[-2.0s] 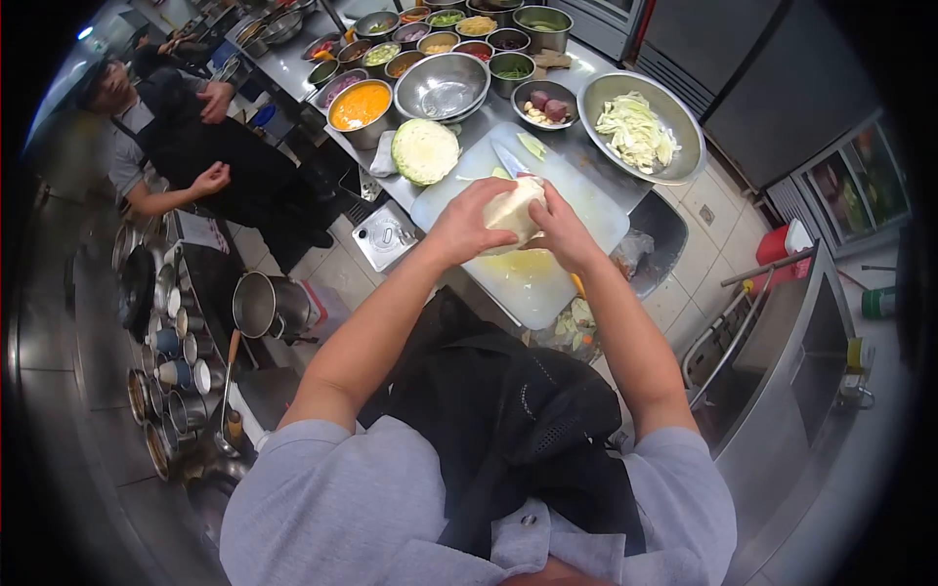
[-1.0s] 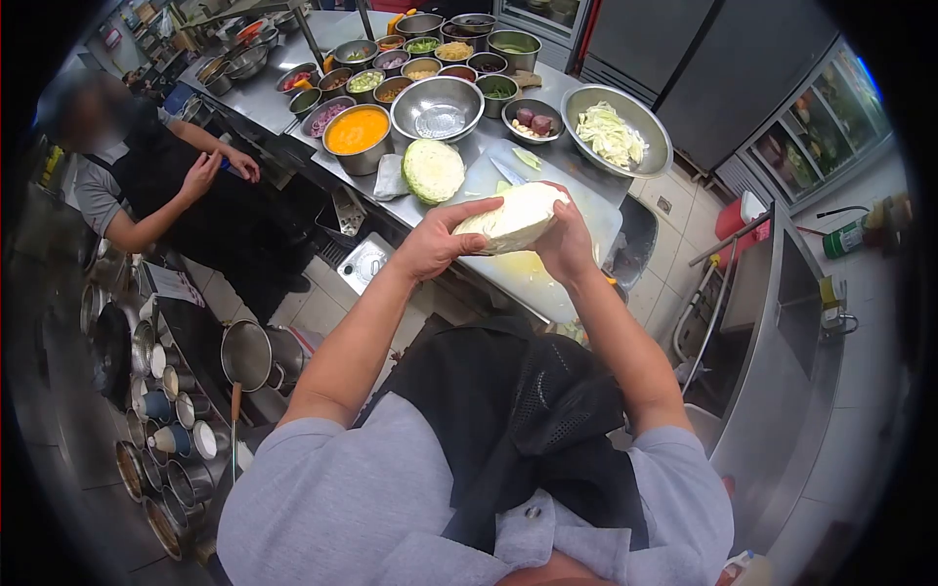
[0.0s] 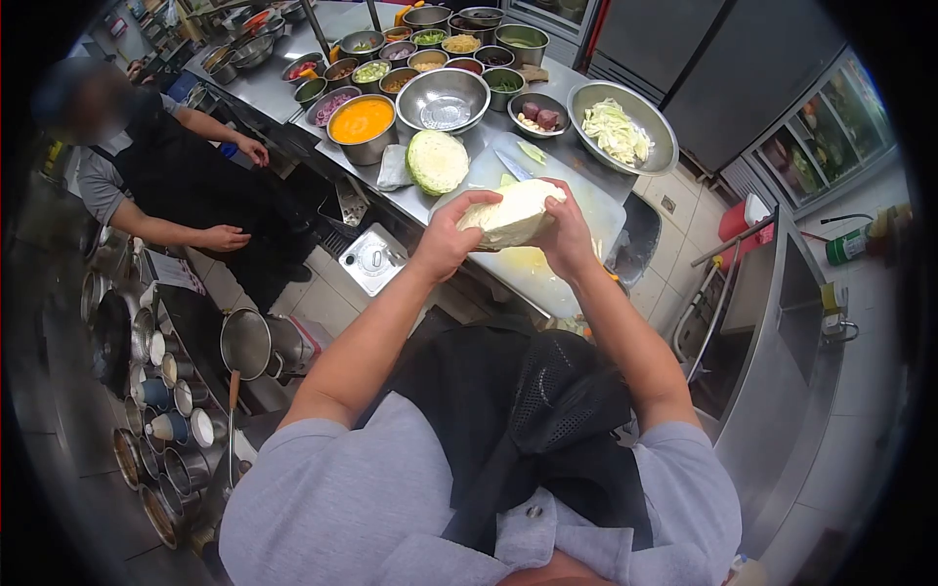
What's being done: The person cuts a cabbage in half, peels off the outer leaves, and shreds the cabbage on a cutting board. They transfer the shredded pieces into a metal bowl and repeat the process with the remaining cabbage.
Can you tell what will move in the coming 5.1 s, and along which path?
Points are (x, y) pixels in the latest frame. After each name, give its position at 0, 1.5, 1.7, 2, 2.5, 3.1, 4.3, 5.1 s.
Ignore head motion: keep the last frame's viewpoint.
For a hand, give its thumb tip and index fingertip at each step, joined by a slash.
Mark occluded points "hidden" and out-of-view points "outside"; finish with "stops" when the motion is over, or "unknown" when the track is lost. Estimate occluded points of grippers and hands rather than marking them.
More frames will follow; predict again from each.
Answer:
chef's knife with yellow handle: (517, 170) (517, 170) (517, 170) (517, 170) (517, 170) (517, 170) (558, 215) (597, 276)
pale cabbage wedge: (511, 214) (510, 214) (510, 211) (528, 208) (547, 244) (531, 269) (475, 211) (475, 211)
small inner cabbage piece: hidden hidden hidden hidden hidden (566, 218) (547, 242) (568, 250)
left hand: (486, 231)/(502, 197) (497, 247)/(511, 193) (507, 240)/(520, 190) (521, 229)/(528, 183) (543, 250)/(548, 218) (519, 277)/(520, 241) (543, 256)/(552, 236) (559, 250)/(569, 243)
right hand: (548, 193)/(535, 177) (533, 185)/(519, 168) (529, 181)/(526, 161) (525, 222)/(540, 168) (550, 246)/(564, 217) (575, 196)/(564, 200) (582, 236)/(582, 214) (625, 302)/(630, 292)

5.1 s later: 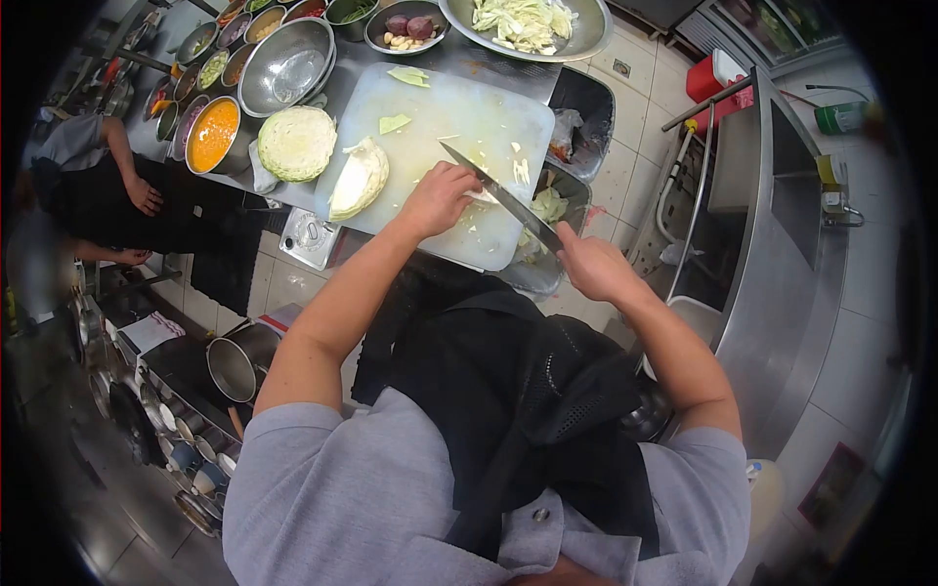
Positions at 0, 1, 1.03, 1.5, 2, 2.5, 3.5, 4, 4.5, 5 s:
chef's knife with yellow handle: (525, 217) (501, 218) (498, 219) (499, 216) (491, 213) (478, 210) (470, 218) (573, 233) (633, 249) (612, 257)
small inner cabbage piece: (478, 195) (469, 193) (469, 193) (467, 194) (464, 195) (459, 194) (465, 185) (483, 189) (530, 24) hidden
left hand: (467, 197)/(477, 186) (466, 198)/(469, 188) (466, 197)/(469, 188) (463, 194)/(466, 188) (457, 193)/(459, 186) (453, 193)/(452, 188) (447, 195)/(449, 189) (485, 206)/(496, 180) (544, 32)/(533, 6) (393, 47)/(384, 40)
right hand: (563, 252)/(568, 237) (552, 262)/(550, 247) (548, 261)/(546, 246) (554, 256)/(553, 241) (553, 250)/(552, 236) (539, 245)/(537, 231) (518, 247)/(521, 233) (582, 259)/(578, 247) (619, 293)/(618, 283) (607, 298)/(603, 291)

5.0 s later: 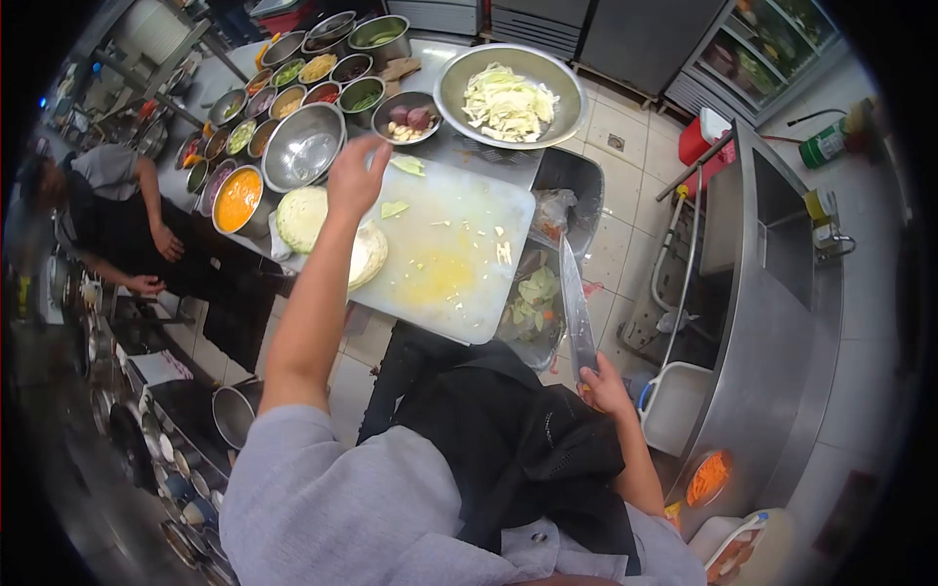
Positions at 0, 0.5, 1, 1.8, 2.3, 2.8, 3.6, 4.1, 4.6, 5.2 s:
chef's knife with yellow handle: (579, 325) (522, 288) (518, 294) (503, 285) (491, 276) (491, 281) (473, 270) (471, 273) (470, 253) (472, 273)
pale cabbage wedge: (365, 255) (364, 253) (425, 255) (452, 260) (453, 265) (451, 264) (447, 264) (443, 267) (451, 264) (452, 266)
left hand: (387, 145)/(380, 137) (353, 252)/(335, 254) (426, 287)/(426, 258) (452, 268)/(453, 241) (452, 270)/(456, 251) (453, 265)/(454, 247) (440, 267)/(437, 249) stops
right hand: (582, 364)/(579, 358) (543, 329)/(544, 322) (534, 326)/(539, 320) (546, 326)/(543, 312) (532, 315)/(527, 304) (537, 324)/(533, 310) (528, 304)/(518, 287) (514, 301)/(508, 288) (513, 288)/(509, 276) (525, 309)/(516, 294)

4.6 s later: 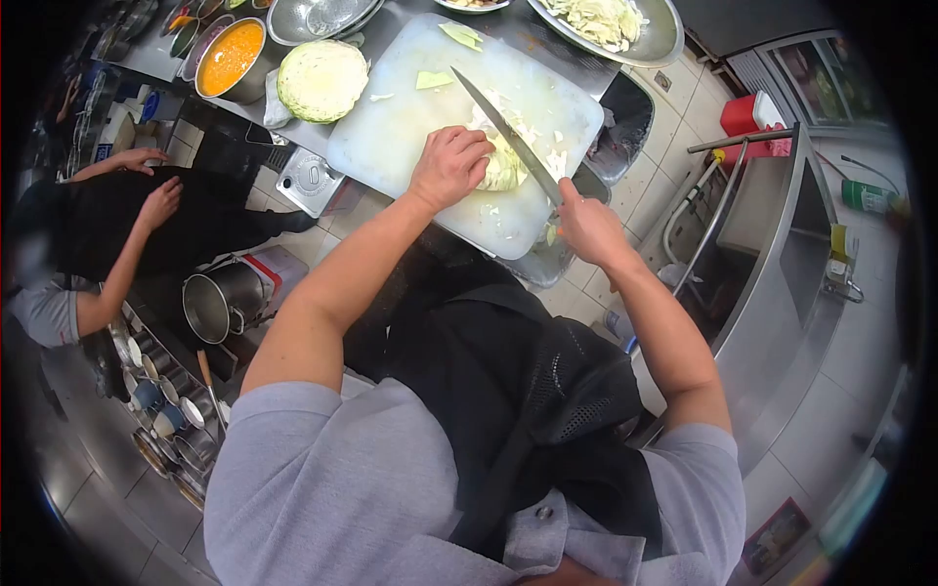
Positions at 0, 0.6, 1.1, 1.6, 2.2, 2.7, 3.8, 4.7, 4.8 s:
chef's knife with yellow handle: (528, 155) (528, 181) (515, 164) (507, 176) (509, 184) (506, 174) (492, 191) (483, 186) (481, 181)
pale cabbage wedge: (497, 161) (497, 163) (493, 165) (486, 169) (482, 171) (477, 173) (466, 172) (458, 175) (459, 175)
left hand: (480, 161)/(490, 146) (477, 157)/(486, 148) (477, 158)/(485, 149) (477, 155)/(485, 147) (469, 153)/(475, 146) (465, 176)/(470, 162) (467, 176)/(468, 161) (450, 173)/(456, 165) (449, 173)/(454, 164)
right hand: (570, 210)/(568, 195) (583, 241)/(577, 220) (559, 214)/(557, 197) (541, 225)/(541, 211) (561, 239)/(555, 218) (556, 227)/(555, 211) (529, 252)/(531, 237) (527, 233)/(526, 219) (522, 227)/(523, 214)

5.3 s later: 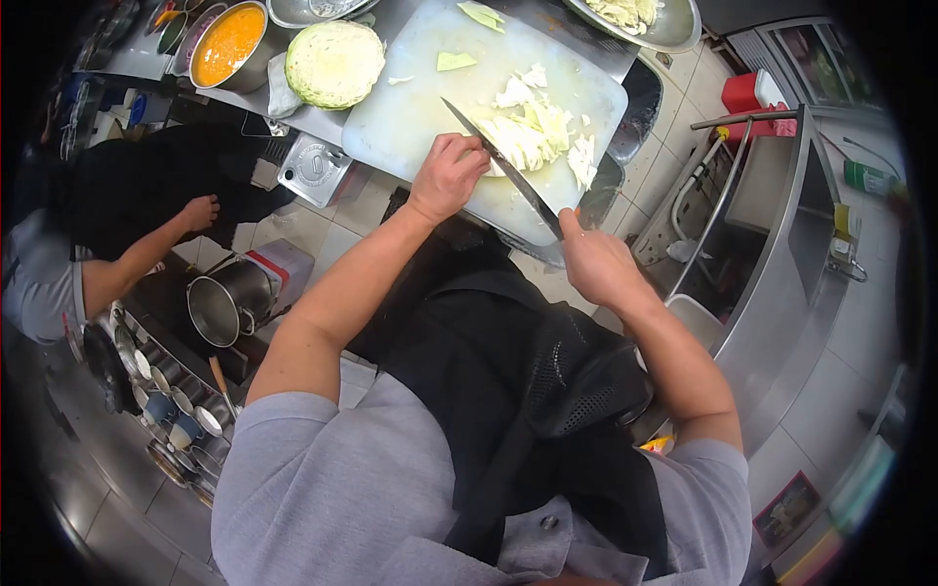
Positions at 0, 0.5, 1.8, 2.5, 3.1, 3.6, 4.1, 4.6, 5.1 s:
chef's knife with yellow handle: (523, 186) (515, 172) (510, 184) (596, 214) (560, 203) (558, 161) (679, 33) (631, 108) (614, 152)
pile of shredded cabbage: (532, 132) (532, 132) (532, 132) (543, 132) (516, 102) (500, 56) outside outside outside
left hand: (483, 163)/(485, 154) (475, 169)/(481, 157) (472, 170)/(471, 160) (540, 170)/(558, 118) (553, 117)/(524, 83) (547, 58)/(512, 29) outside (530, 1)/outside (504, 34)/(498, 11)
right hand: (581, 249)/(575, 228) (560, 224)/(561, 208) (545, 215)/(549, 201) (600, 247)/(594, 227) (561, 222)/(557, 211) (557, 179)/(558, 172) (676, 53)/(675, 44) (645, 161)/(654, 152) (628, 212)/(631, 187)

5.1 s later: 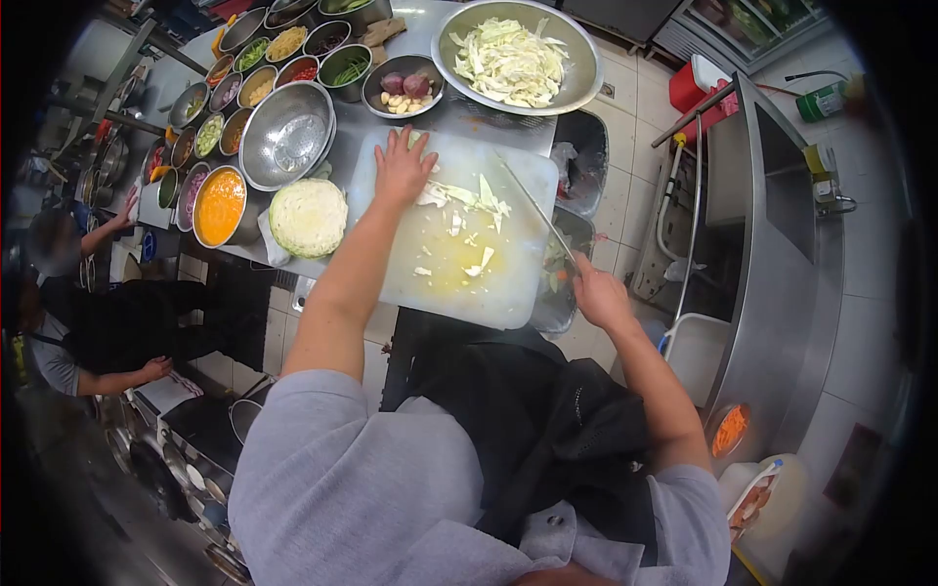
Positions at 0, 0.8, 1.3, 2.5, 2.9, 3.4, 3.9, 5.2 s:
chef's knife with yellow handle: (551, 227) (533, 277) (515, 257) (560, 254) (549, 272) (537, 263) (477, 270) (458, 257)
green cabbage half: (308, 217) (308, 217) (308, 217) (311, 214) (352, 233) (442, 264) (422, 277) (448, 258)
handful of cabbage scraps: (466, 202) (489, 226) (484, 176) hidden hidden hidden hidden hidden
left hand: (433, 153)/(423, 132) (502, 237)/(478, 207) (487, 180)/(478, 165) (305, 216)/(274, 221) (355, 244)/(307, 235) (446, 318)/(454, 298) (400, 239)/(384, 218) (449, 256)/(417, 227)
right hand: (578, 275)/(576, 252) (550, 301)/(542, 292) (525, 278)/(531, 275) (596, 296)/(590, 290) (582, 310)/(574, 303) (559, 301)/(565, 295) (536, 297)/(538, 281) (516, 289)/(505, 274)

